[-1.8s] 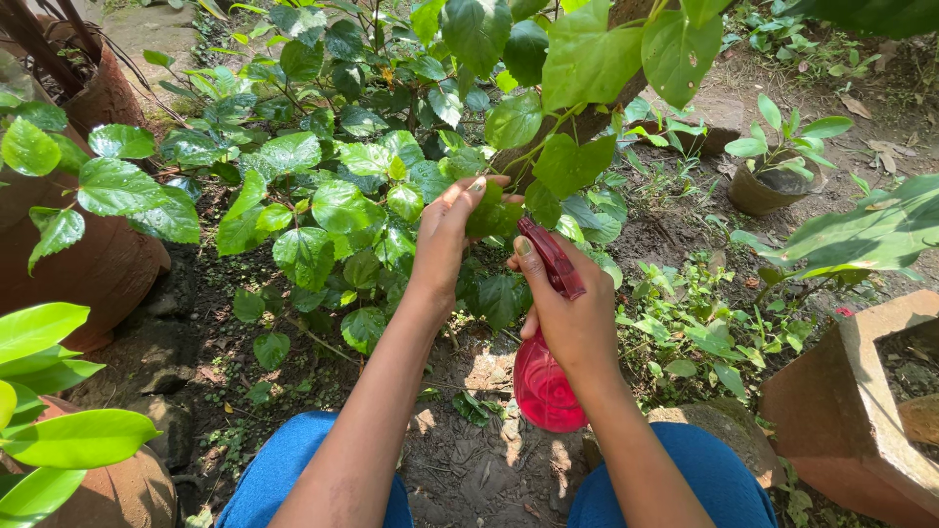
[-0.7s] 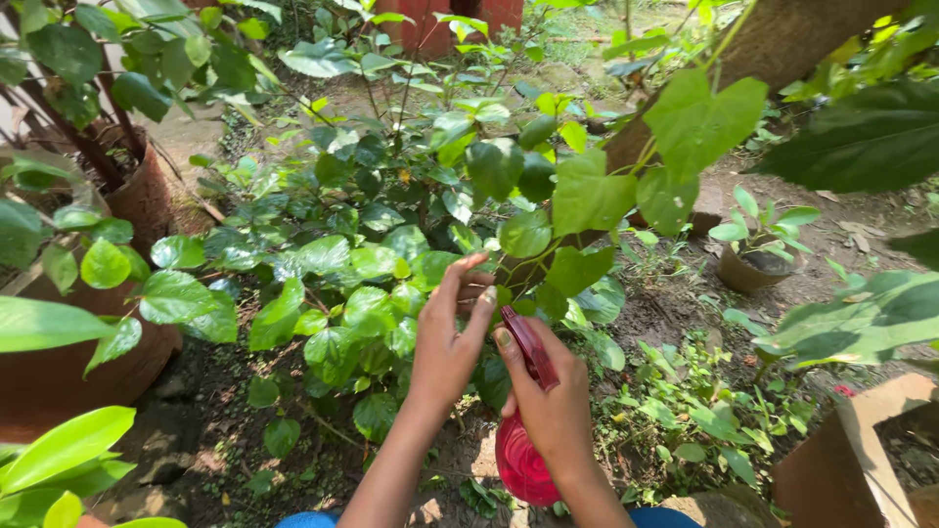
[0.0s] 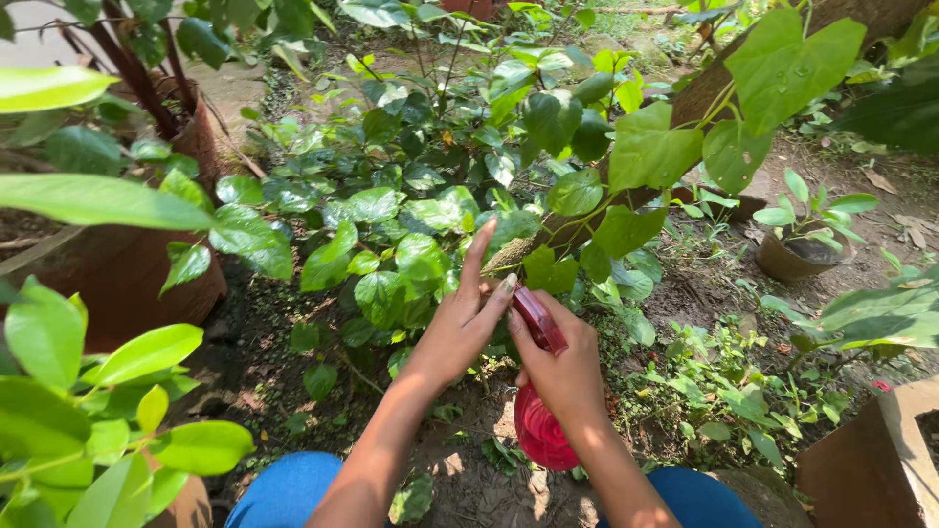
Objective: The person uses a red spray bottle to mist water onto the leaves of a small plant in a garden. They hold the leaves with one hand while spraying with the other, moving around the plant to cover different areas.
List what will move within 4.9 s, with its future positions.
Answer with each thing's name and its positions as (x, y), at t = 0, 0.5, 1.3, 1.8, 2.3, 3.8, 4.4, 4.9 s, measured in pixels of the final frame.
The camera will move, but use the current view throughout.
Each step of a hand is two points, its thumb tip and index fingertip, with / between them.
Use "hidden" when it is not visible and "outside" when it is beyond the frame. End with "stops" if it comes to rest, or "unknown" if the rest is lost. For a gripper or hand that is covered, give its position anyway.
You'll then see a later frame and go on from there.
red spray bottle: (540, 414) (537, 439) (538, 441) (523, 429) (530, 426) (546, 422) (545, 416) (544, 412)
left hand: (513, 286)/(488, 223) (455, 328)/(437, 307) (448, 299)/(443, 292) (449, 288)/(444, 279) (446, 285)/(442, 275) (441, 282)/(443, 279) (457, 289)/(435, 292) (412, 266)/(409, 248)
right hand: (509, 318)/(512, 299) (497, 339)/(506, 320) (491, 357)/(500, 332) (472, 340)/(485, 334) (476, 335)/(485, 325) (485, 326)/(498, 318) (489, 324)/(500, 312) (492, 323)/(502, 307)

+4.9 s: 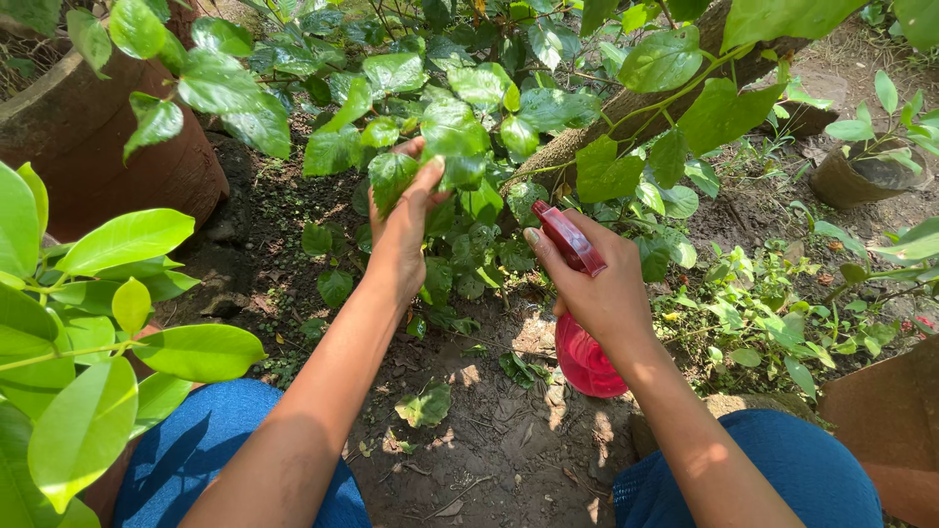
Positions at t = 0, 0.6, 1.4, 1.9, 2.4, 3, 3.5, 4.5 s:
red spray bottle: (582, 343) (576, 346) (580, 340) (585, 340) (584, 337) (587, 337) (591, 338) (612, 346)
left hand: (437, 168)/(432, 149) (486, 190)/(479, 169) (470, 182)/(476, 170) (490, 180)/(452, 145) (517, 193)/(464, 132) (496, 169)/(494, 169) (502, 180)/(496, 180) (524, 206)/(520, 163)
right hand: (530, 239)/(541, 222) (515, 240)/(528, 228) (528, 235)/(538, 220) (536, 228)/(546, 217) (537, 229)/(549, 216) (542, 229)/(550, 223) (545, 228)/(554, 229) (577, 252)/(580, 231)

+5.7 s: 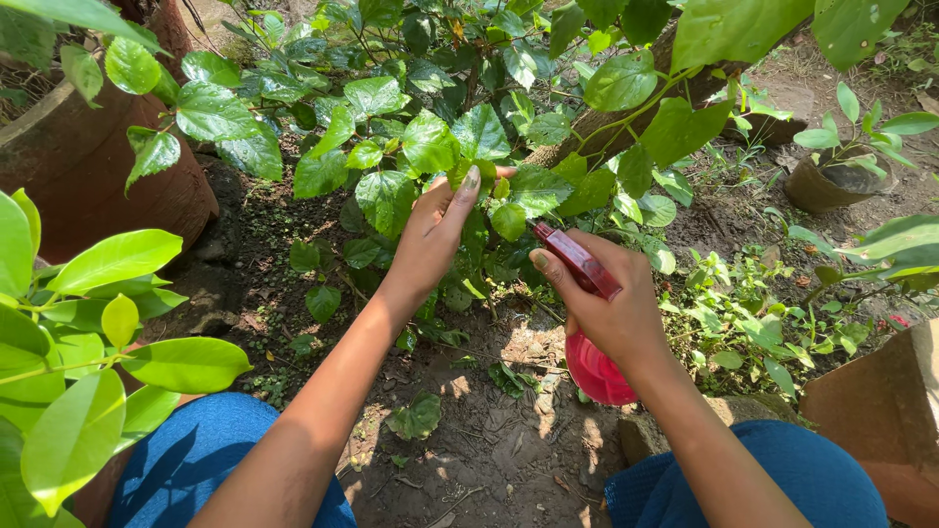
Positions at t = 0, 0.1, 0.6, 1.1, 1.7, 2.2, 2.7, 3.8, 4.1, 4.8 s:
red spray bottle: (591, 355) (590, 355) (579, 356) (572, 361) (565, 359) (581, 368) (578, 368) (569, 370) (553, 372) (543, 373)
left hand: (476, 177)/(509, 171) (470, 177)/(506, 172) (468, 179)/(495, 179) (398, 187)/(389, 166) (413, 191)/(419, 189) (413, 214)/(411, 193) (411, 222)/(410, 192) (366, 222)/(373, 200) (339, 193)/(358, 190) (408, 215)/(416, 209)
right hand: (534, 261)/(542, 248) (536, 258)/(541, 250) (522, 255)/(530, 243) (511, 263)/(524, 244) (497, 275)/(509, 261) (507, 265)/(517, 249) (505, 268)/(515, 252) (499, 265)/(507, 251) (480, 270)/(489, 257) (478, 268)/(487, 261)

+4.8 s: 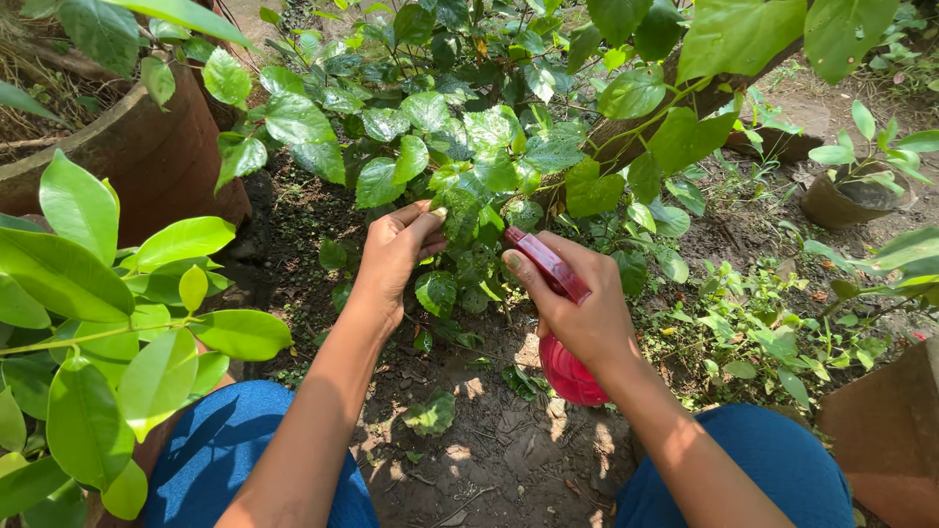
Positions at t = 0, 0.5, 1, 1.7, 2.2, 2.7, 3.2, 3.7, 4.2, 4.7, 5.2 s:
red spray bottle: (565, 361) (572, 362) (570, 365) (580, 357) (584, 356) (585, 360) (603, 368) (616, 376) (608, 371) (607, 353) (638, 345)
left hand: (437, 214)/(444, 209) (442, 200)/(432, 180) (372, 168)/(383, 165) (435, 210)/(454, 206) (435, 203)/(452, 198) (500, 268)/(497, 238) (489, 235)/(465, 210) (470, 222)/(457, 207) (491, 225)/(478, 216) (528, 223)/(530, 202) (557, 226)/(554, 202)
right hand: (506, 261)/(513, 256) (509, 263)/(513, 267) (507, 273)/(514, 268) (533, 253)/(534, 247) (532, 252)/(533, 251) (529, 257)/(535, 248) (544, 268)/(554, 260) (552, 269)/(555, 266) (547, 264)/(551, 260) (566, 244)/(568, 237) (615, 222)/(607, 223)

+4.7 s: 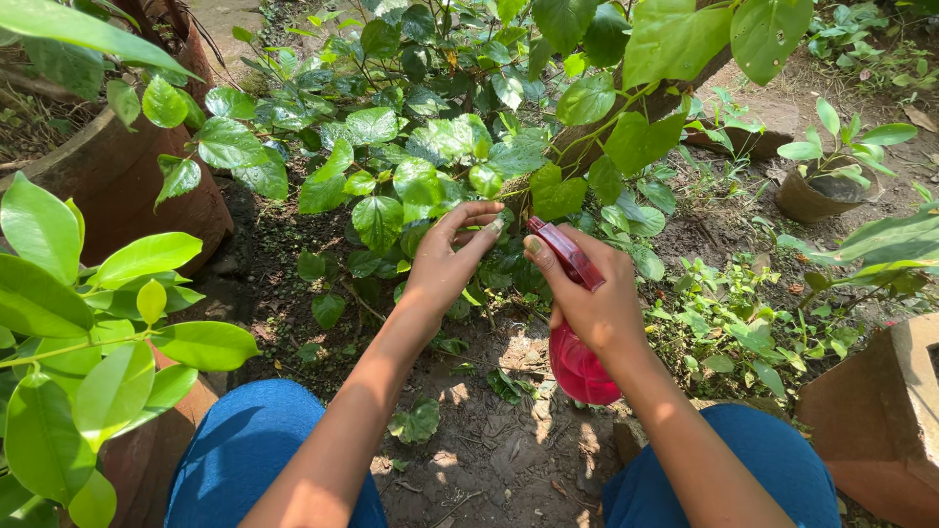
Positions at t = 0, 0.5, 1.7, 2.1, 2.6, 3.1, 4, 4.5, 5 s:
red spray bottle: (575, 353) (604, 344) (661, 382) (667, 408) (675, 413) (679, 409) (673, 396) (662, 390) (638, 398)
left hand: (496, 229)/(499, 208) (526, 231)/(523, 208) (552, 275)/(550, 261) (538, 260)/(549, 251) (543, 260)/(547, 257) (539, 266)/(540, 262) (538, 273)/(536, 263) (512, 245)/(507, 236) (511, 274)/(510, 262)
right hand: (530, 248)/(534, 241) (575, 224)/(570, 226) (608, 274)/(599, 270) (595, 305)/(592, 300) (607, 312)/(606, 317) (612, 299)/(611, 314) (619, 292)/(617, 286) (606, 293)/(600, 285) (572, 301)/(574, 294)

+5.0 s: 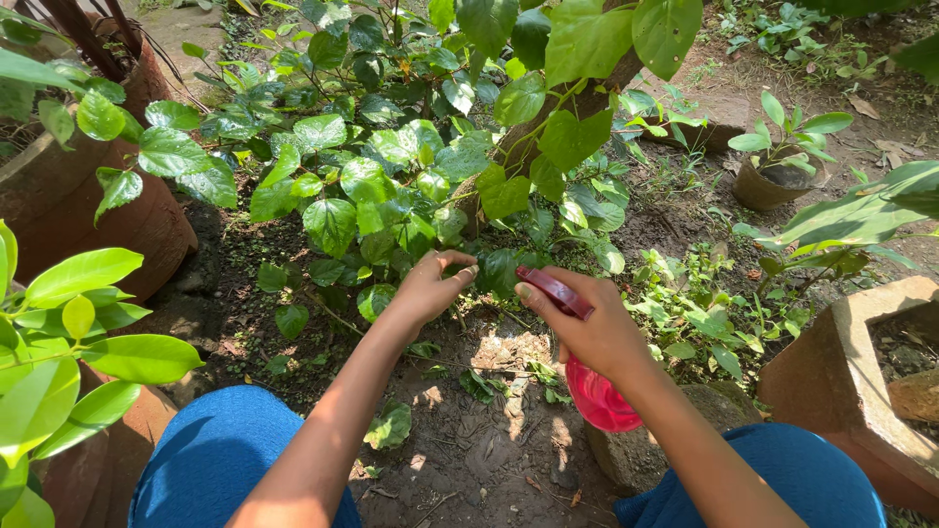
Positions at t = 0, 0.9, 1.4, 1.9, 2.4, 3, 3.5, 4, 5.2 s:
red spray bottle: (591, 384) (560, 396) (562, 385) (544, 386) (501, 385) (490, 395) (487, 394) (491, 385) (500, 327)
left hand: (471, 273)/(471, 261) (455, 257)/(470, 258) (455, 259)/(469, 258) (426, 250)/(438, 249) (388, 286)/(378, 280) (389, 285)/(379, 282) (388, 287)/(377, 280) (385, 268)/(379, 267) (464, 328)/(468, 222)
right hand: (521, 294)/(527, 287) (483, 304)/(493, 296) (487, 289)/(500, 282) (464, 297)/(481, 287) (410, 298)/(426, 280) (390, 310)/(408, 296) (392, 313)/(410, 304) (404, 295)/(427, 292) (484, 210)/(478, 222)

